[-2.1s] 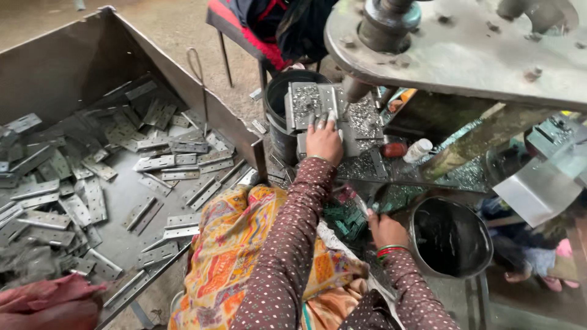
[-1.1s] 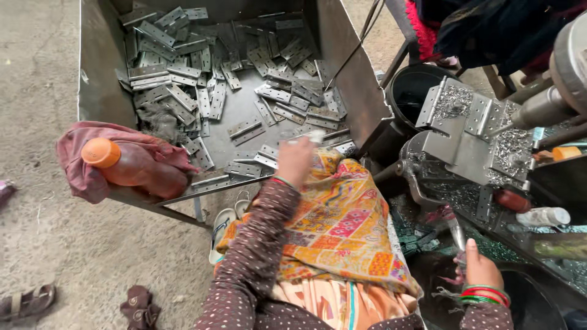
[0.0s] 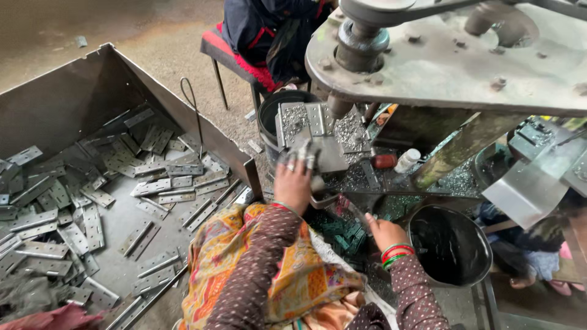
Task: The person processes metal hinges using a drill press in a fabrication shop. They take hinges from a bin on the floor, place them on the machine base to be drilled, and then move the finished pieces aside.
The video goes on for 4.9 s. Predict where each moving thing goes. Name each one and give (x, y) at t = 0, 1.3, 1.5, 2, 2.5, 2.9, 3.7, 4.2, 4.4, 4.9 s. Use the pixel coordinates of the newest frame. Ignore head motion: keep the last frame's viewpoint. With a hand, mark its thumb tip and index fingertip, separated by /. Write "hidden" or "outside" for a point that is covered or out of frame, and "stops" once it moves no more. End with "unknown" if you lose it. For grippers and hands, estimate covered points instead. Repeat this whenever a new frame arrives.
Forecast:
steel hinge with holes: (305, 154) (323, 139) (323, 140) (321, 132) (323, 126) (318, 122) (337, 163) (311, 147) (310, 150) (325, 142)
left hand: (303, 176)/(308, 158) (329, 158)/(323, 154) (329, 161)/(325, 159) (326, 152)/(323, 153) (324, 146)/(324, 149) (322, 144)/(321, 146) (330, 178)/(327, 167) (322, 166)/(322, 161) (313, 166)/(299, 156) (328, 157)/(323, 153)

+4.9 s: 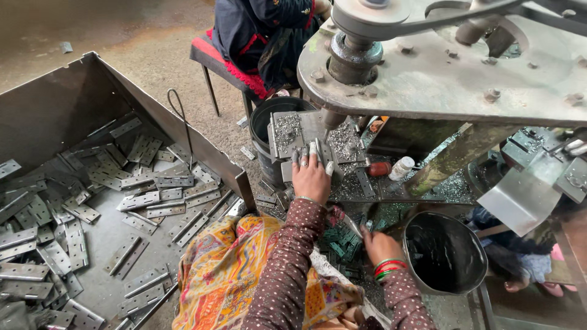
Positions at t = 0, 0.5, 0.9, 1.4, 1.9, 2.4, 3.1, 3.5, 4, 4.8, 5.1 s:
steel hinge with holes: (319, 153) (319, 149) (315, 146) (315, 139) (317, 133) (313, 129) stops
steel hinge with holes: hidden hidden hidden hidden hidden (193, 227) (199, 226) (196, 226) (190, 226) (314, 168) (326, 175)
left hand: (323, 169)/(317, 165) (324, 169)/(320, 170) (318, 168)/(317, 167) (321, 165)/(317, 170) (323, 174)/(321, 174) (187, 229)/(184, 220) (203, 236)/(195, 233) (203, 231)/(201, 232) (192, 236)/(190, 232) (312, 177)/(304, 160) (327, 200)/(323, 185)

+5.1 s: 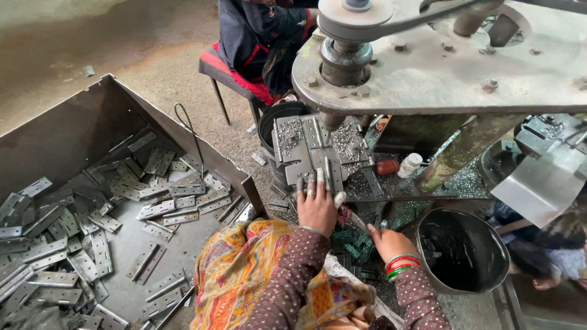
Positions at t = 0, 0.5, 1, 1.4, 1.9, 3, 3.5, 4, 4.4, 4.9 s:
steel hinge with holes: (327, 171) (318, 151) (317, 146) (316, 142) (315, 139) (334, 173) (310, 149) (329, 168) (323, 151) (321, 145)
left hand: (330, 195)/(325, 182) (324, 174)/(320, 167) (322, 163)/(319, 158) (320, 164)/(317, 157) (320, 165)/(316, 167) (330, 189)/(330, 182) (320, 168)/(322, 151) (332, 187)/(326, 176) (325, 169)/(321, 164) (324, 164)/(322, 162)
right hand: (371, 225)/(379, 241) (369, 234)/(378, 256) (370, 232)/(378, 249) (373, 227)/(378, 244) (372, 227)/(376, 247) (370, 219)/(386, 238) (370, 217)/(384, 234) (372, 221)/(386, 239) (369, 236)/(378, 248) (372, 229)/(382, 248)

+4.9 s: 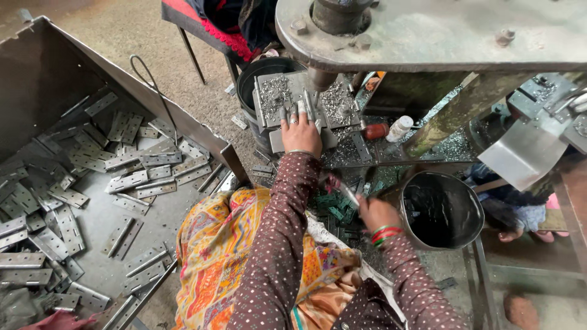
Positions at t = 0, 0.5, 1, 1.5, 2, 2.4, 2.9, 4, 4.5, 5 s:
steel hinge with holes: (308, 106) (307, 108) (302, 104) (303, 102) (302, 101) (299, 93) (298, 86) stops
rag-wrapped drill press lever: (349, 193) (346, 188) (347, 189) (347, 187) (347, 199) (345, 198) (342, 155) stops
orange patterned cloth: (245, 255) (245, 255) (245, 255) (245, 255) (245, 255) (245, 255) (245, 255) (272, 262) (288, 256) (309, 281)
left hand: (311, 128)/(310, 126) (310, 132)/(306, 132) (308, 130)/(305, 130) (309, 128)/(305, 130) (306, 134)/(304, 135) (305, 123)/(304, 125) (258, 211)/(252, 200) (280, 317)/(272, 278) (247, 309)/(249, 289) outside
right hand: (360, 195)/(369, 213) (357, 189)/(365, 206) (359, 192)/(366, 208) (359, 186)/(365, 205) (357, 198)/(360, 214) (355, 201)/(360, 215) (379, 221)/(384, 206) (435, 201)/(436, 212) (511, 248)/(506, 250) (525, 273)/(530, 282)

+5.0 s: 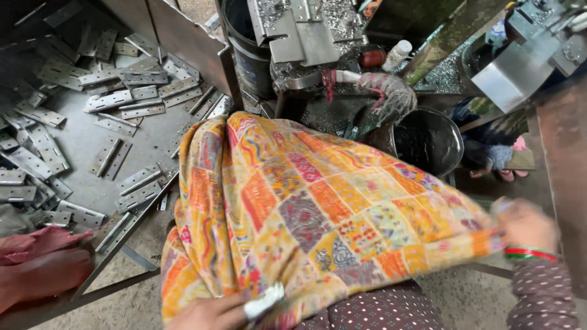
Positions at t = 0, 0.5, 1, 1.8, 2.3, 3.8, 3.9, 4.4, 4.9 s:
steel hinge with holes: hidden hidden hidden hidden (186, 144) (311, 46) (312, 42) (307, 36) (307, 31)
rag-wrapped drill press lever: (348, 77) (348, 77) (348, 77) (348, 77) (349, 89) (344, 137) stops
orange patterned cloth: (307, 215) (263, 226) (252, 221) (265, 190) stops
left hand: (233, 318)/(244, 298) (216, 324)/(207, 294) (136, 247)/(131, 227) (140, 220)/(142, 210) (173, 172)/(171, 151) (316, 69)/(312, 66) (316, 66)/(313, 68) (310, 62)/(306, 66) (308, 61)/(307, 66)
right hand: (504, 213)/(506, 221) (305, 206)/(296, 192) outside (209, 289)/(203, 295) (341, 100)/(350, 86) (345, 152)/(358, 159) stops

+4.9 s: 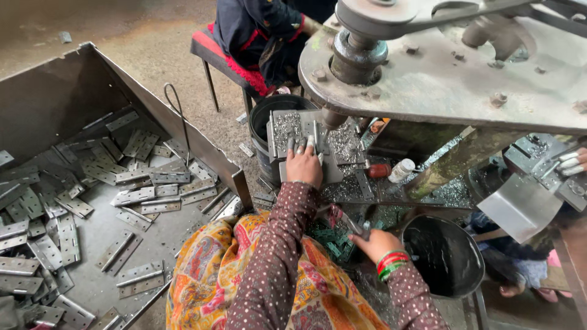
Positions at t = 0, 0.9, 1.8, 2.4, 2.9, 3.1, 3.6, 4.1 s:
steel hinge with holes: (315, 136) (316, 125) (307, 151) (304, 153) (315, 154) (315, 149) (315, 143) (315, 138)
left hand: (314, 160)/(314, 163) (313, 154)/(314, 158) (327, 153)/(323, 149) (290, 165)/(286, 157) (319, 174)/(315, 164) (319, 171)/(315, 162) (318, 163)/(316, 163) (317, 156)/(315, 157)

